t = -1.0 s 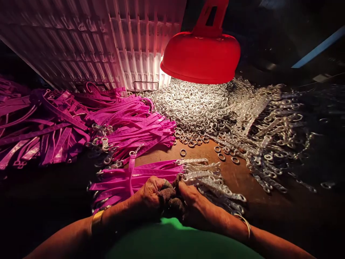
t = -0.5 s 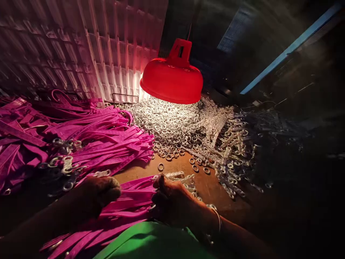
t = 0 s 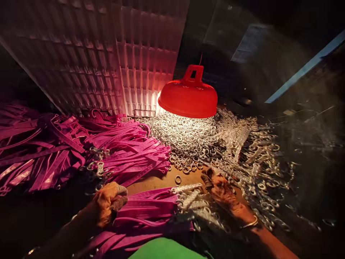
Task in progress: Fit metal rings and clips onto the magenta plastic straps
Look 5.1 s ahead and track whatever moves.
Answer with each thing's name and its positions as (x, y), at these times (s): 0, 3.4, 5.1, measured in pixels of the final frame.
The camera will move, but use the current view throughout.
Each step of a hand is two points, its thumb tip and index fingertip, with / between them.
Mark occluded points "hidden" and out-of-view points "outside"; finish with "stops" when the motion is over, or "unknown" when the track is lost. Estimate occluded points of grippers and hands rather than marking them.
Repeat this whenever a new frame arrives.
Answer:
left hand: (124, 195)/(127, 194) (163, 158)/(166, 165) (161, 155)/(158, 161)

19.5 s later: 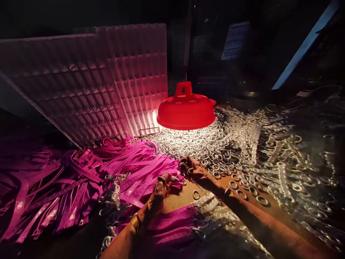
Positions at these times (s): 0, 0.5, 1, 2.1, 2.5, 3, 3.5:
magenta plastic strap: hidden (137, 204) (140, 207) (139, 254) (139, 252) (153, 234) (164, 220)
clear strip with metal ring: hidden hidden hidden hidden (198, 233) (202, 214) (205, 199)
right hand: (181, 162)/(182, 165) (176, 176)/(174, 177) (175, 173)/(180, 179) outside outside unknown

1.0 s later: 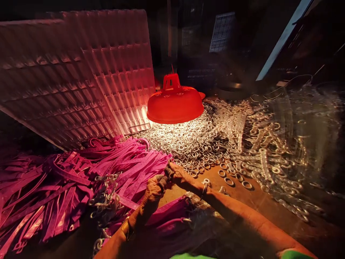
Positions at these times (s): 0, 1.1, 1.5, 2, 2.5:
magenta plastic strap: (132, 205) (131, 252) (132, 249) (145, 231) (156, 215)
clear strip with metal ring: hidden hidden (188, 223) (192, 205) (195, 190)
right hand: (166, 168)/(171, 173) outside/(178, 250) outside/(182, 252) unknown

